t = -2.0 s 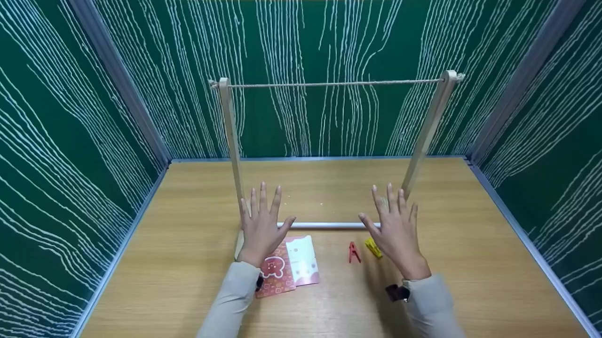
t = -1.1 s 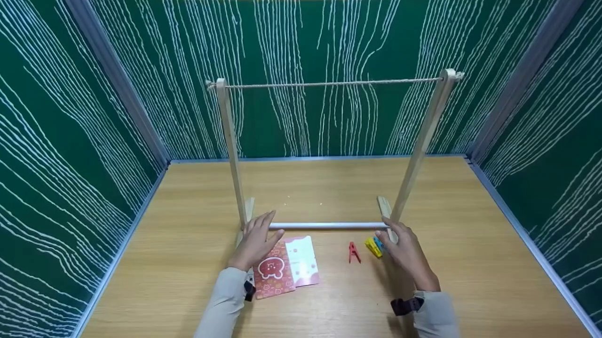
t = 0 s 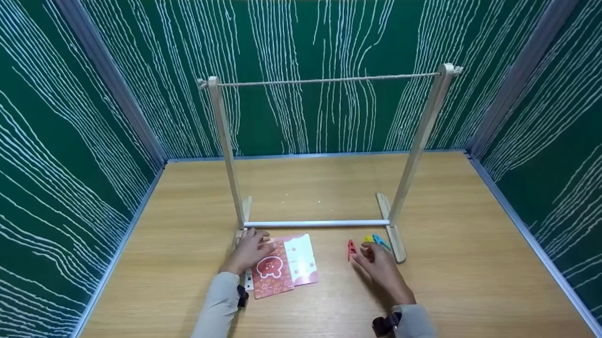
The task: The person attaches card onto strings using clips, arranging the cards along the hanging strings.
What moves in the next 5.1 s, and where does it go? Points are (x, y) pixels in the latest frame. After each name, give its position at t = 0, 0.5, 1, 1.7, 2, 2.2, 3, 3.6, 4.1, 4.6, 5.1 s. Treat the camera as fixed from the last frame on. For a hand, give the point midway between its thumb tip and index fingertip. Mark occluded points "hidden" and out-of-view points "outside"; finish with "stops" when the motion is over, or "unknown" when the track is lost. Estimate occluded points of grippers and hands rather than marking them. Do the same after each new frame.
red card with bear drawing: (270, 268) (270, 268) (270, 268) (270, 268) (270, 268) (271, 268) (270, 268) (273, 267) (274, 266) (281, 259) (289, 247)
red clothespin: (352, 250) (352, 250) (352, 250) (352, 249) (352, 249) (353, 248) (354, 249) (355, 247) (361, 249) (366, 244) (370, 238)
left hand: (285, 239) (283, 248) (282, 252) (283, 252) (283, 252) (283, 251) (281, 250) (279, 242) (280, 239) (285, 232) (289, 222)
right hand: (369, 247) (365, 252) (364, 255) (363, 253) (363, 253) (365, 252) (368, 252) (372, 245) (374, 240) (379, 236) (383, 228)

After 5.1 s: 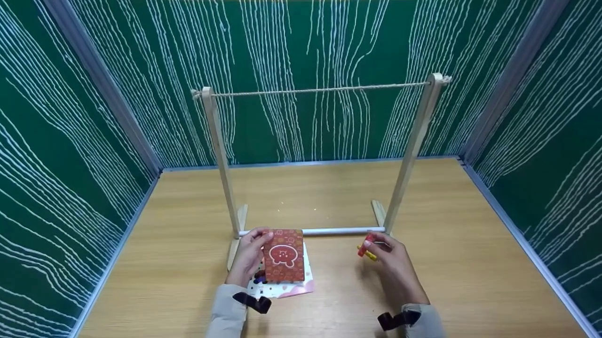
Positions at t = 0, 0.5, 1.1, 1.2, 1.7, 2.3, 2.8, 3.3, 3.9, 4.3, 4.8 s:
red card with bear drawing: (284, 255) (297, 245) (307, 233) (308, 230) (316, 219) (326, 207) (337, 194) (350, 178) (364, 159) (372, 143) (380, 130)
red clothespin: (366, 245) (369, 238) (371, 224) (371, 223) (370, 213) (378, 190) (382, 168) (390, 150) (403, 125) (411, 109) (416, 93)
left hand: (284, 230) (298, 220) (307, 208) (308, 206) (314, 194) (321, 182) (335, 169) (348, 152) (362, 134) (367, 118) (374, 104)
right hand: (378, 235) (382, 227) (384, 214) (384, 212) (384, 203) (393, 182) (398, 161) (407, 143) (423, 119) (432, 102) (439, 84)

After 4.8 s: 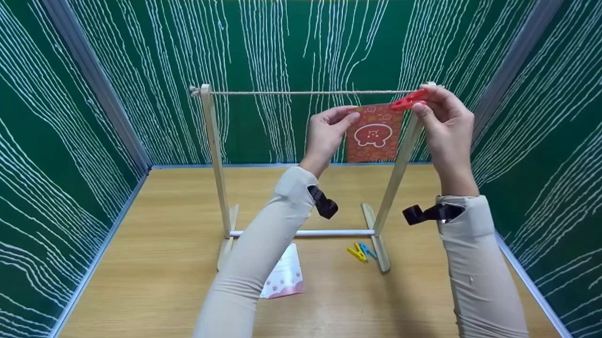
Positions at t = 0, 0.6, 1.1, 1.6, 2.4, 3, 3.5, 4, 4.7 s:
red card with bear drawing: (373, 134) (377, 126) (379, 124) (380, 123) (379, 124) (381, 124) (381, 122) (380, 116) (384, 124)
red clothespin: (409, 100) (416, 87) (414, 83) (408, 86) (402, 90) stops
left hand: (369, 109) (373, 100) (378, 97) (380, 98) (383, 100) (383, 101) (379, 99) (375, 100) (358, 111)
right hand: (431, 93) (439, 79) (436, 73) (428, 73) (422, 77) (416, 80) (415, 78) (417, 80) (425, 87)

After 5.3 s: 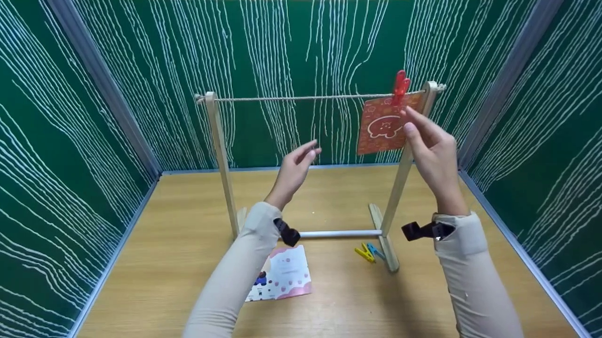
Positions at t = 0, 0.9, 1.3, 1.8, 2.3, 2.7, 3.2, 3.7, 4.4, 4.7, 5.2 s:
left hand: (328, 143) (297, 190) (293, 212) (286, 226) (288, 238) (288, 246) (289, 249) stops
right hand: (419, 115) (400, 163) (395, 181) (385, 201) (379, 222) (375, 233) (372, 245) (370, 247) (369, 244) stops

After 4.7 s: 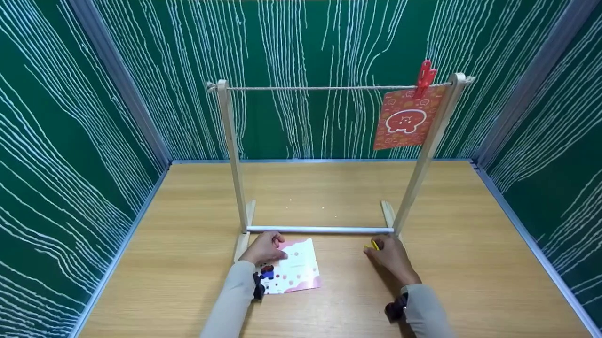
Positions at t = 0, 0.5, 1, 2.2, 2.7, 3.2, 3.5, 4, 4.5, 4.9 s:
pink and white card: (299, 266) (298, 266) (299, 267) (300, 266) (302, 263) (305, 258) (307, 252) (308, 237) (310, 220) (316, 210)
yellow clothespin: (374, 244) (373, 244) (373, 244) (374, 245) (373, 242) (370, 236) (369, 231) (366, 224) (366, 210) (367, 199)
left hand: (298, 248) (298, 249) (298, 250) (301, 248) (304, 245) (305, 235) (306, 229) (306, 217) (308, 202) (313, 192)
right hand: (380, 244) (379, 241) (379, 241) (384, 237) (385, 233) (382, 225) (381, 222) (378, 215) (378, 202) (380, 191)

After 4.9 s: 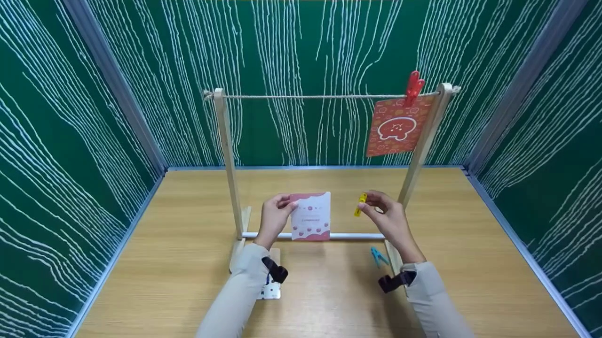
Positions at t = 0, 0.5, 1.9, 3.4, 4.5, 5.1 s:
pink and white card: (310, 216) (315, 208) (328, 166) (335, 128) (336, 131) (336, 133)
yellow clothespin: (360, 205) (360, 188) (364, 133) (365, 88) (346, 95) (343, 101)
left hand: (308, 198) (313, 188) (325, 146) (331, 104) (334, 107) (334, 111)
right hand: (373, 197) (373, 180) (382, 123) (385, 77) (363, 82) (357, 87)

